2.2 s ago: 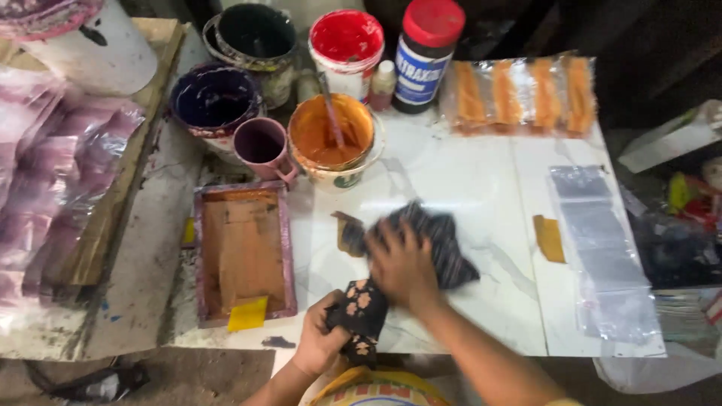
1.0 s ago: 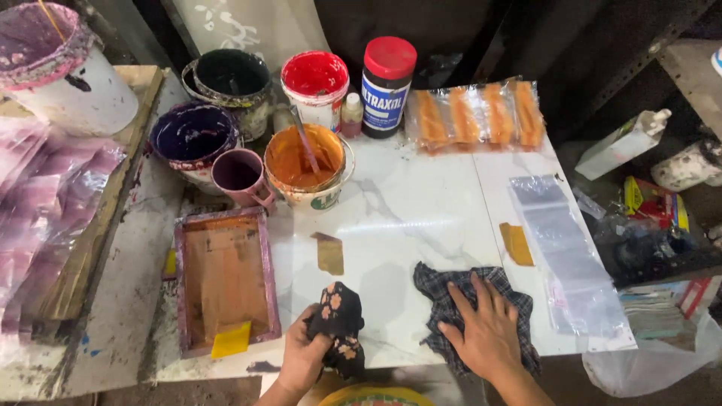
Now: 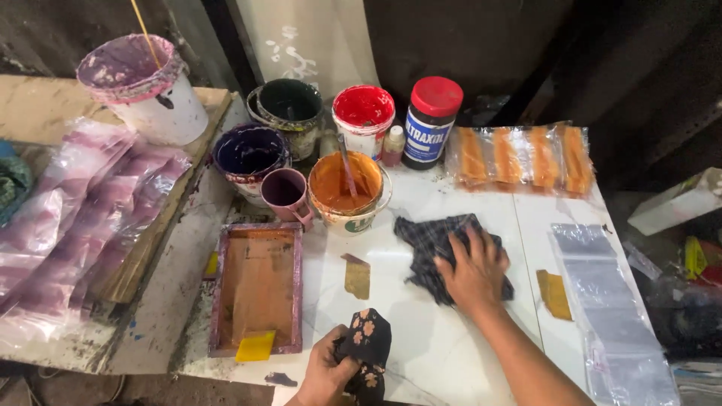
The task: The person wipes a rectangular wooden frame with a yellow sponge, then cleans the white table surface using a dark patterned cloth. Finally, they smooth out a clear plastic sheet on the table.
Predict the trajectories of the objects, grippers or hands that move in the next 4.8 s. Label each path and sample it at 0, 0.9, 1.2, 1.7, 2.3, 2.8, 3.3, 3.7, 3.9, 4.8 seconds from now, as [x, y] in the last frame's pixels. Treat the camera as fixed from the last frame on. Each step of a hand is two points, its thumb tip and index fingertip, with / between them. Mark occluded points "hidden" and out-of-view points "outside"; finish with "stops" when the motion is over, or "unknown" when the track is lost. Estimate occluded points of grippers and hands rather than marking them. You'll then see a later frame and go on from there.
dark plaid cloth: [449, 255] [422, 206] stops
black floral cloth: [367, 347] [367, 309] [413, 296] [419, 174] [417, 180] stops
clear plastic sheet: hidden hidden hidden hidden hidden hidden [594, 312] [591, 313] [590, 310] [574, 304]
left hand: [361, 354]/[361, 347] [356, 298]/[355, 297] [405, 284]/[425, 288] [373, 302]/[374, 289] [328, 327]/[322, 302] [396, 341]/[386, 305] [438, 298]/[431, 263] [447, 262]/[433, 232] [445, 278]/[428, 242] [516, 367]/[500, 290]
right hand: [438, 258]/[452, 235] [409, 270]/[405, 232] [439, 309]/[419, 272] [404, 206]/[407, 177] [388, 298]/[386, 274] [536, 337]/[545, 316] [640, 326]/[645, 328] [638, 312]/[646, 317] [622, 309]/[633, 315] [559, 297]/[575, 271]

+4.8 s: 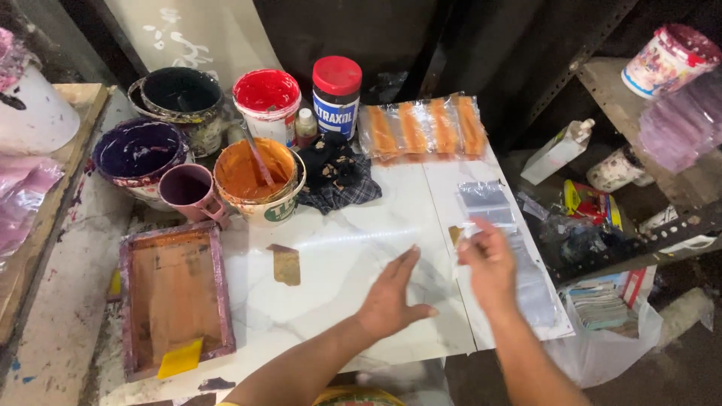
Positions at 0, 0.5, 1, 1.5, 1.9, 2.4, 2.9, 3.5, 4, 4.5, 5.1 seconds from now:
clear plastic sheet: [474, 248] [439, 264] [473, 255] [486, 242] [481, 215] [455, 188] [388, 237] [375, 242] [376, 259] [362, 270] [363, 285]
left hand: [435, 313]/[415, 249] [382, 268]/[389, 266] [442, 203]/[448, 207] [463, 153]/[467, 157] [447, 117]/[449, 120] [392, 157]/[391, 157] [334, 248]/[334, 245] [323, 271]/[322, 263] [327, 289]/[326, 273] [307, 307]/[308, 292] [290, 318]/[294, 296]
right hand: [462, 244]/[472, 220] [416, 277]/[431, 243] [488, 245]/[489, 242] [490, 229]/[518, 208] [485, 227]/[496, 212] [459, 244]/[463, 226] [443, 281]/[464, 250] [405, 308]/[399, 276] [372, 298]/[374, 274] [383, 295]/[377, 263] [439, 278]/[438, 261]

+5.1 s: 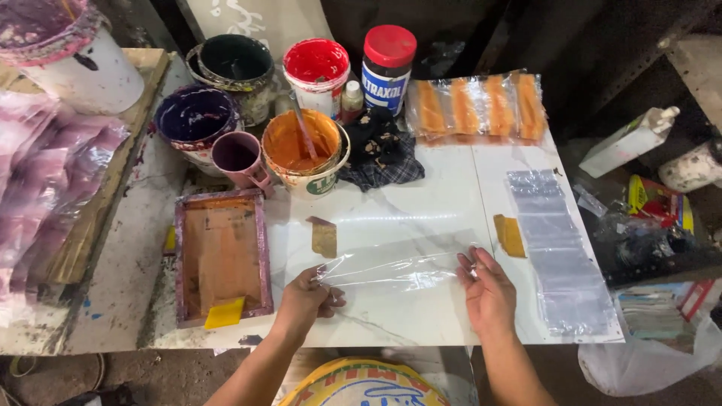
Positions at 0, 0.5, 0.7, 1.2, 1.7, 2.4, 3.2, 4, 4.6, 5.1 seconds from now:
clear plastic sheet: [397, 266] [402, 256] [405, 253] [404, 254] [402, 248] [404, 248] [403, 247] [403, 244] [402, 240] [401, 248]
left hand: [325, 290]/[329, 270] [329, 254]/[325, 253] [328, 254]/[323, 250] [332, 234]/[330, 232] [322, 234]/[326, 234] [321, 226]/[329, 228] [319, 240]/[322, 239] [323, 246]/[327, 248] [321, 241]/[325, 246] [318, 253]/[313, 240]
right hand: [478, 267]/[478, 250] [480, 247]/[487, 244] [476, 247]/[484, 240] [471, 231]/[477, 233] [475, 224]/[472, 227] [481, 227]/[475, 231] [479, 236]/[476, 241] [475, 240]/[474, 243] [478, 237]/[476, 239] [481, 247]/[487, 239]

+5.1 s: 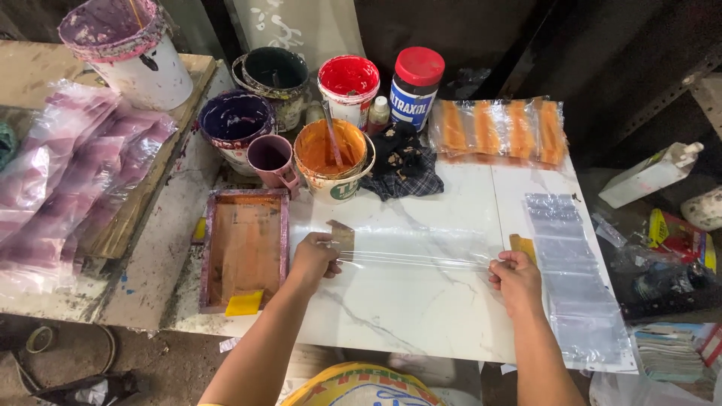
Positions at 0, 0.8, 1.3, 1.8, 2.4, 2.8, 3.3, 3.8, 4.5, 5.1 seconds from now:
clear plastic sheet: [415, 257] [411, 260] [408, 264] [406, 262] [404, 267] [403, 270] [405, 273] [413, 271] [406, 270] [417, 269]
left hand: [335, 254]/[330, 242] [328, 260]/[322, 249] [325, 266]/[321, 253] [319, 268]/[311, 256] [317, 275]/[311, 260] [316, 277]/[310, 263] [348, 282]/[334, 253] [372, 304]/[354, 271] [481, 282]/[463, 242] [376, 270]/[358, 229]
right hand: [494, 263]/[500, 257] [493, 279]/[499, 271] [489, 286]/[492, 277] [486, 289]/[490, 279] [485, 292]/[487, 282] [482, 293]/[485, 284] [481, 294]/[487, 285] [486, 294]/[488, 285] [503, 273]/[503, 239] [492, 271]/[496, 237]

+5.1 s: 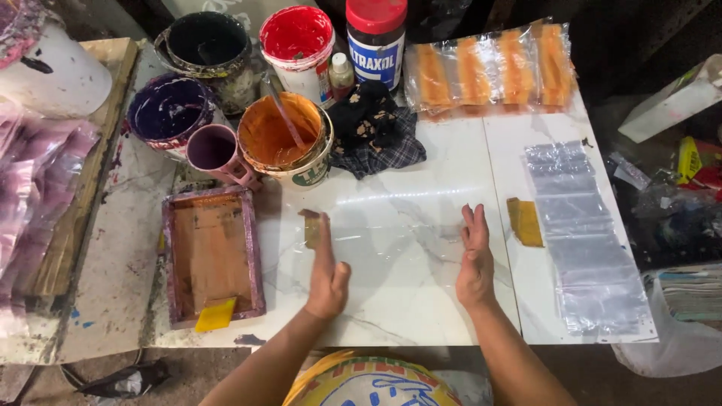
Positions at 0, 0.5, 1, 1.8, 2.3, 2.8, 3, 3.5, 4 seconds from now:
clear plastic sheet: [393, 257] [383, 258] [380, 258] [378, 257] [381, 252] [383, 247] [383, 244] [382, 252] [385, 253]
left hand: [342, 267]/[325, 218] [328, 259]/[302, 219] [466, 276]/[446, 221] [454, 278]/[439, 224] [368, 230]/[342, 194] [377, 265]/[344, 223] [372, 263]/[338, 222] [408, 319]/[408, 265] [402, 317]/[390, 268]
right hand: [476, 252]/[483, 207] [479, 247]/[490, 209] [479, 253]/[486, 208] [475, 258]/[487, 209] [469, 257]/[474, 213] [417, 267]/[430, 225] [435, 261]/[448, 220] [420, 322]/[419, 286] [407, 301]/[409, 262]

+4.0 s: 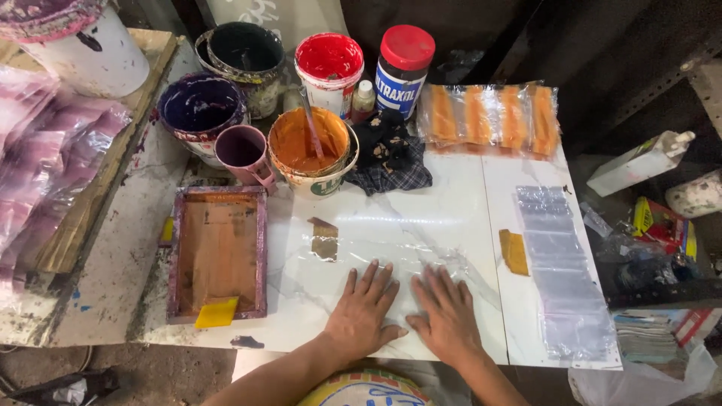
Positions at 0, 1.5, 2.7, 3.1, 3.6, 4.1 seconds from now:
rectangular wooden screen frame: [219, 254] [219, 254] [228, 249] [231, 249] [250, 272] [417, 257]
yellow squeegee: [217, 312] [217, 312] [217, 312] [226, 308] [256, 335] [424, 318]
left hand: [405, 331]/[396, 283] [353, 315]/[330, 272] [187, 300]/[167, 279] [175, 284]/[180, 278] [200, 317]/[204, 309] [380, 285]/[377, 276]
right hand: [408, 317]/[414, 279] [439, 322]/[459, 294] [298, 322]/[293, 296] [266, 302]/[278, 267] [304, 314]/[298, 285] [465, 309]/[462, 290]

